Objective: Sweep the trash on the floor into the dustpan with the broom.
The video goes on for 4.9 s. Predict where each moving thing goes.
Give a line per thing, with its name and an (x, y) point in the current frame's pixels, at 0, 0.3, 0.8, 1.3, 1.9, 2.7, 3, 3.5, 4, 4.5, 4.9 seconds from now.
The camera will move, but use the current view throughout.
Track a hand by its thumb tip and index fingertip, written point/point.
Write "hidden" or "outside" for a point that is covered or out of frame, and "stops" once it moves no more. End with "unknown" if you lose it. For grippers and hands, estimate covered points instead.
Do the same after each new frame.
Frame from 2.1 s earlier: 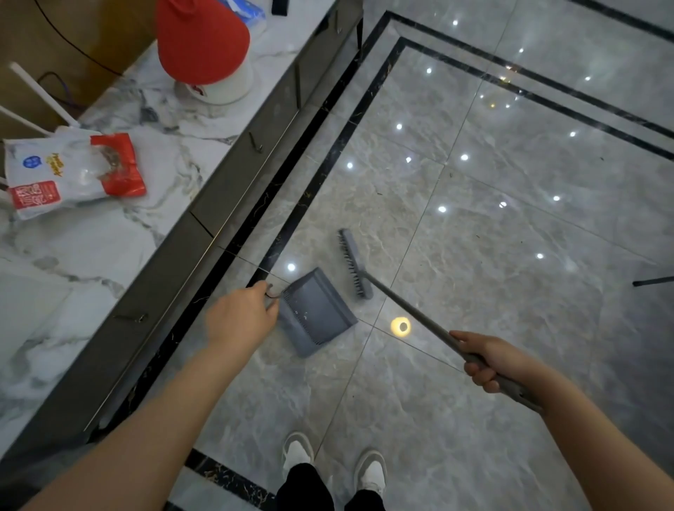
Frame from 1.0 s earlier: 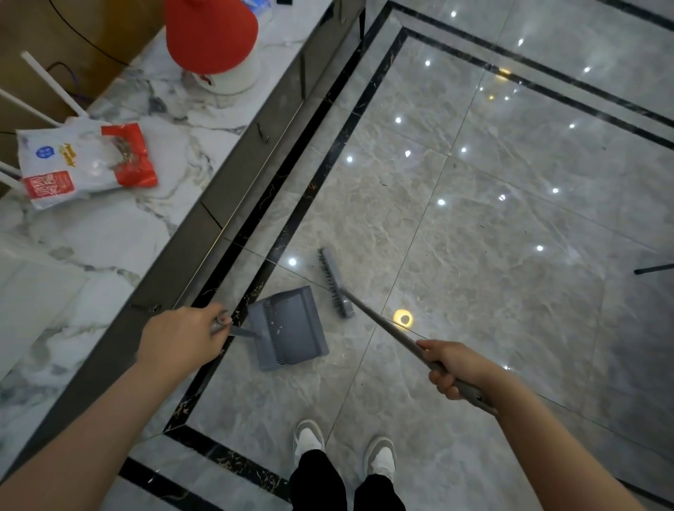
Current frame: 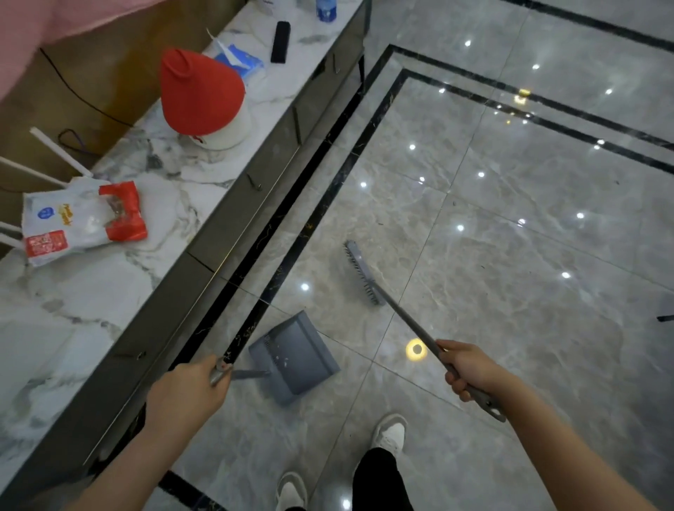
grey long-handled broom: (405, 317) (383, 286) (315, 354) (313, 348) (380, 286) (585, 293) (580, 293) (513, 294) (476, 296) (476, 293) (511, 284)
grey long-handled dustpan: (292, 358) (264, 343) (248, 358) (247, 355) (286, 323) (459, 255) (467, 248) (457, 242) (444, 242) (443, 243) (449, 243)
left hand: (223, 375)/(215, 381) (192, 367)/(188, 379) (155, 390)/(149, 397) (153, 385)/(148, 399) (212, 343)/(209, 352) (419, 241)/(410, 245) (431, 224)/(422, 221) (421, 213)/(413, 212) (421, 211)/(408, 217) (418, 210)/(407, 212) (423, 212)/(411, 216)
right hand: (446, 356)/(432, 341) (414, 316)/(403, 304) (359, 365)/(339, 362) (353, 361)/(337, 359) (420, 313)/(409, 304) (603, 339)/(592, 326) (602, 330)/(588, 320) (559, 328)/(537, 318) (514, 332)/(497, 320) (510, 328)/(494, 315) (548, 326)/(533, 317)

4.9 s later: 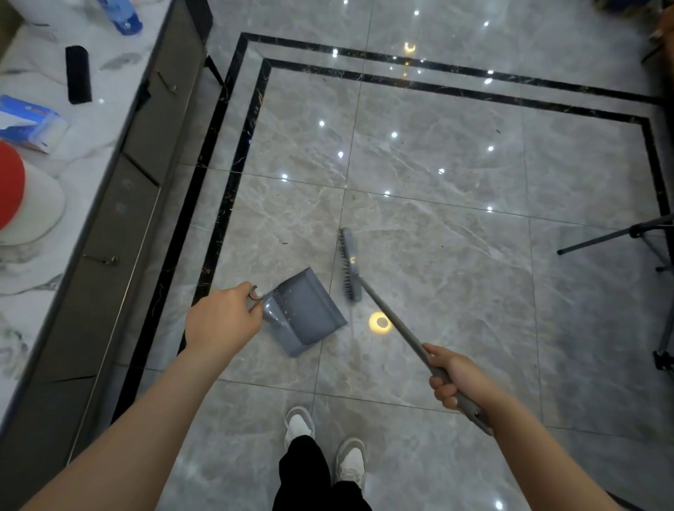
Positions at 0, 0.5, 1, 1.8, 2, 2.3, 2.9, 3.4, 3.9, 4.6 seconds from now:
grey long-handled broom: (392, 317) (489, 380) (413, 469) (309, 427) (330, 405) (364, 327) (331, 229) (343, 180) (332, 173) (291, 182)
grey long-handled dustpan: (301, 313) (307, 356) (271, 419) (246, 422) (249, 410) (249, 370) (191, 279) (183, 199) (199, 181) (196, 184)
left hand: (257, 290)/(250, 295) (248, 343)/(243, 333) (196, 400)/(193, 393) (205, 396)/(204, 384) (189, 390)/(189, 381) (144, 364)/(146, 362) (97, 287)/(101, 303) (123, 193)/(126, 209) (145, 181)/(142, 186) (145, 180)/(143, 183)
right hand: (432, 361)/(421, 346) (522, 430)/(499, 411) outside (353, 474)/(343, 454) (369, 441)/(358, 426) (399, 367)/(386, 351) (363, 261)/(354, 251) (365, 202)/(359, 201) (353, 191)/(349, 196) (321, 191)/(312, 196)

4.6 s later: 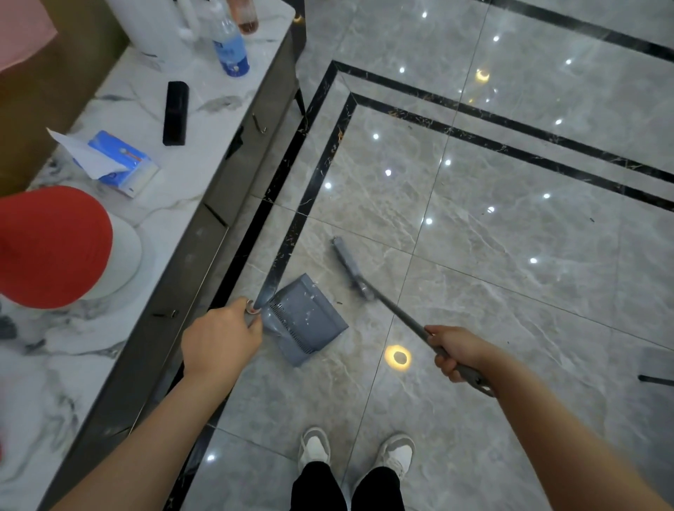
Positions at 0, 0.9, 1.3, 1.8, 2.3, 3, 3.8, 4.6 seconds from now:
grey long-handled broom: (398, 312) (353, 333) (358, 332) (376, 278) (366, 205) (326, 205) (279, 287) (402, 175)
grey long-handled dustpan: (303, 319) (294, 329) (291, 326) (259, 324) (215, 280) (220, 255) (210, 281) (298, 213)
left hand: (251, 312)/(246, 309) (248, 312)/(238, 314) (253, 311)/(244, 310) (221, 325)/(218, 324) (165, 294)/(166, 307) (188, 299)/(180, 301) (171, 285)/(167, 293) (244, 213)/(243, 229)
right hand: (437, 342)/(419, 334) (403, 358)/(388, 349) (406, 361)/(393, 348) (425, 310)/(414, 300) (389, 239)/(383, 231) (355, 215)/(344, 220) (324, 287)/(312, 292) (440, 190)/(430, 197)

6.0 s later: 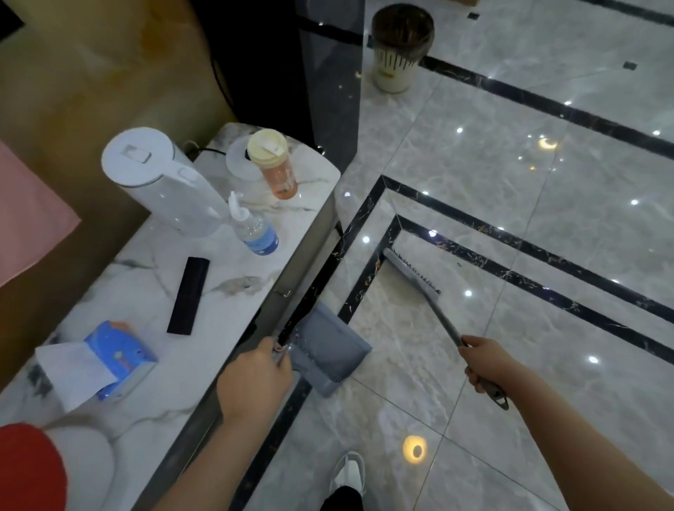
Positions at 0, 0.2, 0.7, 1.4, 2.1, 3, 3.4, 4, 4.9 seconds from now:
grey long-handled broom: (440, 316) (416, 332) (420, 337) (526, 365) (628, 310) (552, 255) (501, 279) (488, 301) outside
grey long-handled dustpan: (326, 349) (323, 347) (319, 353) (375, 357) (485, 273) (459, 234) (452, 238) (463, 252) (595, 425)
left hand: (286, 364)/(277, 364) (287, 356)/(278, 357) (285, 359)/(274, 359) (304, 353)/(292, 359) (438, 246)/(427, 249) (429, 227)/(418, 229) (424, 228)/(416, 228) (428, 228)/(415, 230) (553, 365)/(524, 360)
right hand: (463, 349)/(459, 336) (445, 365)/(434, 351) (473, 375)/(457, 359) (548, 421)/(537, 400) (656, 359)/(633, 344) (617, 290)/(583, 279) (558, 308)/(527, 298) (538, 338)/(513, 323) outside

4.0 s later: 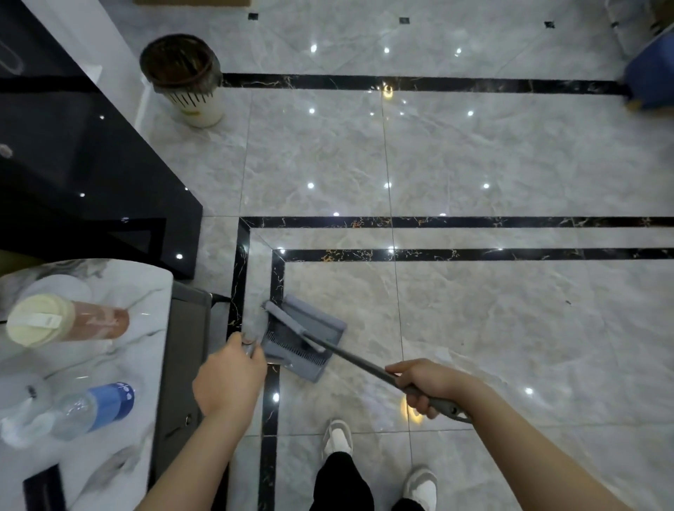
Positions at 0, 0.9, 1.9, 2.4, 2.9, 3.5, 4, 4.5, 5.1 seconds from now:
grey long-handled broom: (354, 359) (662, 460) outside outside outside outside outside outside outside
grey long-handled dustpan: (302, 339) (474, 449) outside outside outside outside outside outside outside
left hand: (253, 341)/(245, 344) (409, 444)/(388, 445) outside outside outside outside outside outside outside
right hand: (404, 380)/(385, 365) outside/(671, 492) outside outside outside outside outside outside outside

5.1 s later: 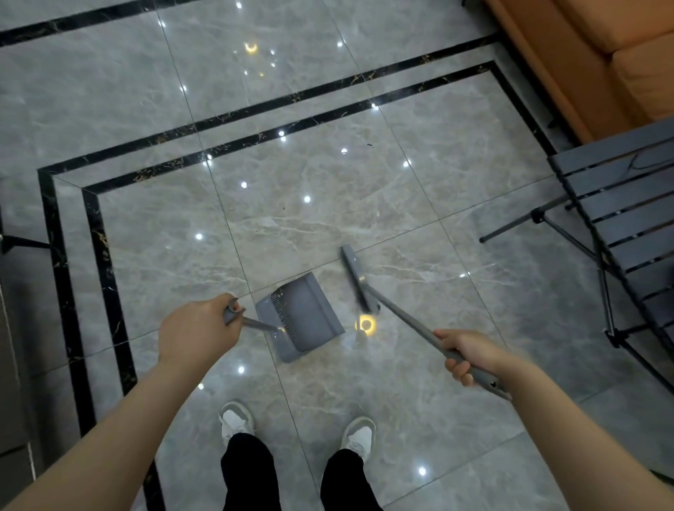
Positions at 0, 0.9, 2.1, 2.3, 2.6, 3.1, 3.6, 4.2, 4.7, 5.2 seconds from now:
grey long-handled broom: (405, 318) (376, 235) (207, 187) (210, 157) (194, 195) (157, 161) (89, 217) (39, 215) (42, 254) (25, 230)
grey long-handled dustpan: (298, 317) (278, 258) (134, 196) (128, 196) (119, 200) (63, 223) (2, 299) outside outside outside
left hand: (236, 306)/(230, 307) (206, 247)/(203, 258) (59, 204)/(57, 213) (70, 216)/(65, 221) (73, 222)/(61, 226) outside outside outside outside outside
right hand: (446, 344)/(430, 332) (406, 275)/(395, 259) (249, 183)/(244, 189) (251, 162)/(246, 164) (232, 189)/(229, 194) (189, 163)/(189, 165) (121, 208)/(121, 214) (71, 194)/(74, 203) (71, 239)/(77, 241) (48, 199)/(55, 211)

